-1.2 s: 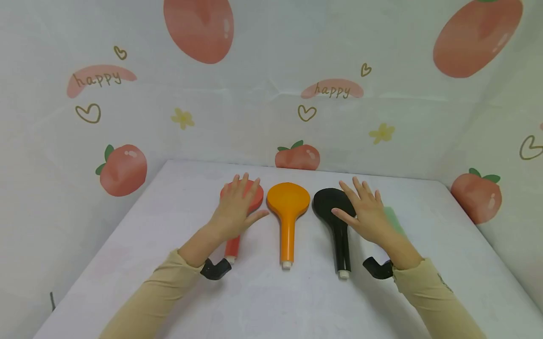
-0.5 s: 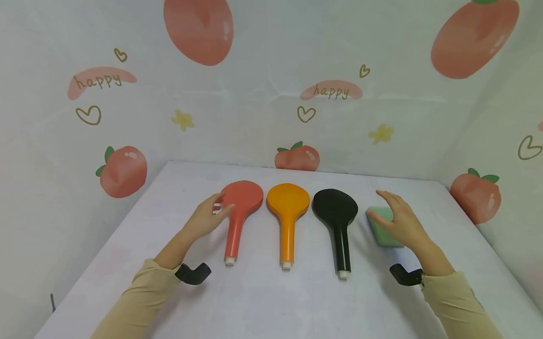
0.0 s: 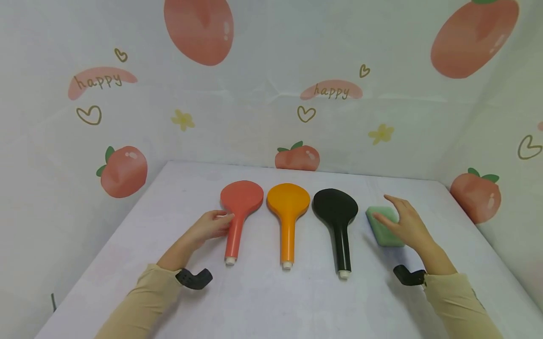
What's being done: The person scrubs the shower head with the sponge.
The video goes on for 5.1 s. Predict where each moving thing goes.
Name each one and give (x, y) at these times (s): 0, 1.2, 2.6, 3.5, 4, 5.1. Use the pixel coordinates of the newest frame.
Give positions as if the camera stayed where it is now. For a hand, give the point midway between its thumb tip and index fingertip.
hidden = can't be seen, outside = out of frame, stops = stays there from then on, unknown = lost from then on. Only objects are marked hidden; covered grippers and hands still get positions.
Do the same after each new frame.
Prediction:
red shower head: (240, 207) (242, 201) (279, 197) (288, 202) stops
green sponge: (384, 227) (383, 225) (337, 189) (296, 203) (304, 203) (319, 184)
left hand: (226, 216) (240, 221) (274, 228) (283, 232) stops
right hand: (380, 207) (380, 223) (336, 195) (293, 218) (303, 216) (316, 196)

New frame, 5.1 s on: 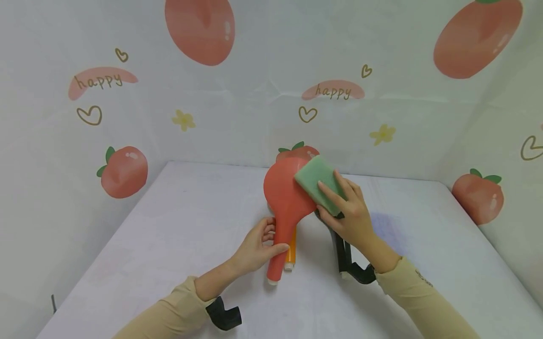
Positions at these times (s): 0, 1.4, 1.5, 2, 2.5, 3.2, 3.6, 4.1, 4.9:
red shower head: (289, 202) (293, 204) (293, 204) (295, 206) (296, 208) stops
green sponge: (322, 186) (313, 186) (318, 182) (328, 176) (330, 172) (309, 176) (325, 170) (302, 185) (299, 194)
right hand: (318, 197) (312, 197) (316, 193) (324, 183) (329, 180) (309, 189) (322, 178) (302, 198) (298, 208)

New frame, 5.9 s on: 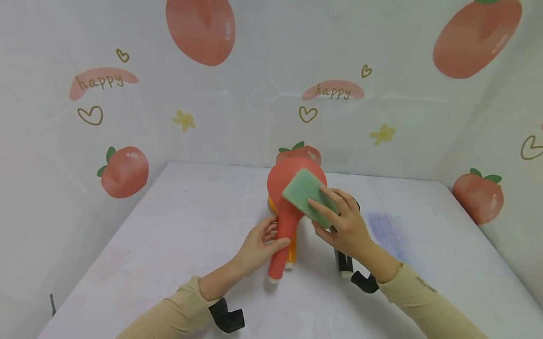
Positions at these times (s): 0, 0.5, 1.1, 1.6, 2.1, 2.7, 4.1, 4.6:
green sponge: (311, 199) (327, 186) (311, 197) (308, 197) (328, 176) (320, 186) (340, 172) (343, 176)
right hand: (311, 212) (324, 200) (313, 213) (311, 214) (330, 189) (322, 201) (346, 175) (349, 179)

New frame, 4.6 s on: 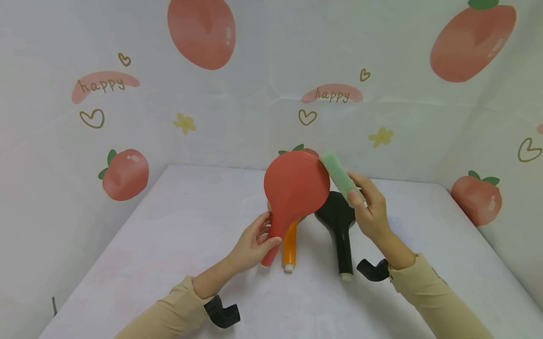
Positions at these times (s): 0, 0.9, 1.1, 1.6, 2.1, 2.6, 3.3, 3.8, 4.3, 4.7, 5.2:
red shower head: (292, 197) (295, 197) (297, 201) (295, 202) (297, 208) (298, 207) (299, 211) stops
green sponge: (342, 178) (340, 176) (336, 174) (340, 179) (328, 182) (336, 179) (329, 181) (312, 188) (307, 192) (309, 191) (292, 207)
left hand: (278, 227) (272, 226) (272, 227) (267, 226) (270, 229) (269, 228) (271, 228) stops
right hand: (348, 181) (350, 177) (345, 176) (346, 180) (333, 188) (341, 182) (327, 190) (311, 199) (302, 206) (304, 206) (288, 220)

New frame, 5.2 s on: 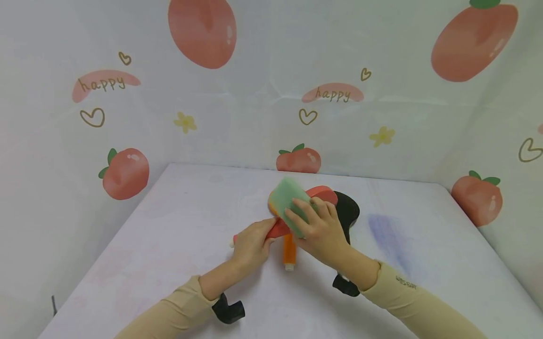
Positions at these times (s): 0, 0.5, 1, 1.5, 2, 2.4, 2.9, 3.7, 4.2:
red shower head: (301, 213) (301, 213) (301, 208) (288, 199) (289, 196) (294, 202) (296, 211) (303, 215) (301, 214)
green sponge: (293, 206) (296, 204) (293, 205) (303, 209) (317, 199) (309, 199) (300, 206) (290, 211) (295, 202)
left hand: (274, 230) (274, 230) (275, 230) (273, 222) (280, 225) (292, 236) (295, 246) (293, 241) (292, 243)
right hand: (289, 220) (290, 217) (290, 222) (304, 225) (315, 217) (308, 219) (300, 223) (292, 229) (295, 218)

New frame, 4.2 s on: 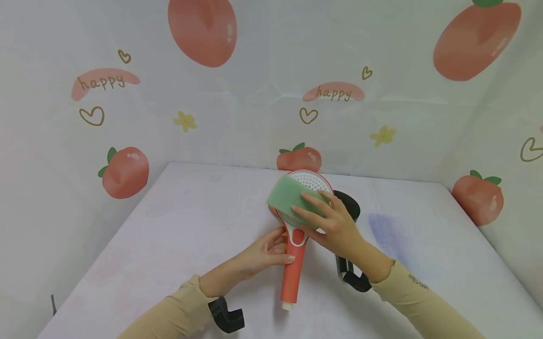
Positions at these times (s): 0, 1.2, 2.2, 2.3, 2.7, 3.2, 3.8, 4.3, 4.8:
red shower head: (302, 214) (301, 213) (296, 210) (296, 210) (294, 208) (289, 202) (286, 198) stops
green sponge: (296, 202) (299, 195) (305, 193) (315, 186) (306, 201) (329, 195) (314, 214) (310, 221) (310, 223)
left hand: (292, 242) (292, 242) (289, 238) (289, 238) (288, 235) (283, 230) (281, 225) (284, 226) (275, 211)
right hand: (296, 218) (298, 213) (304, 210) (312, 203) (307, 219) (328, 210) (314, 231) (313, 240) (313, 241)

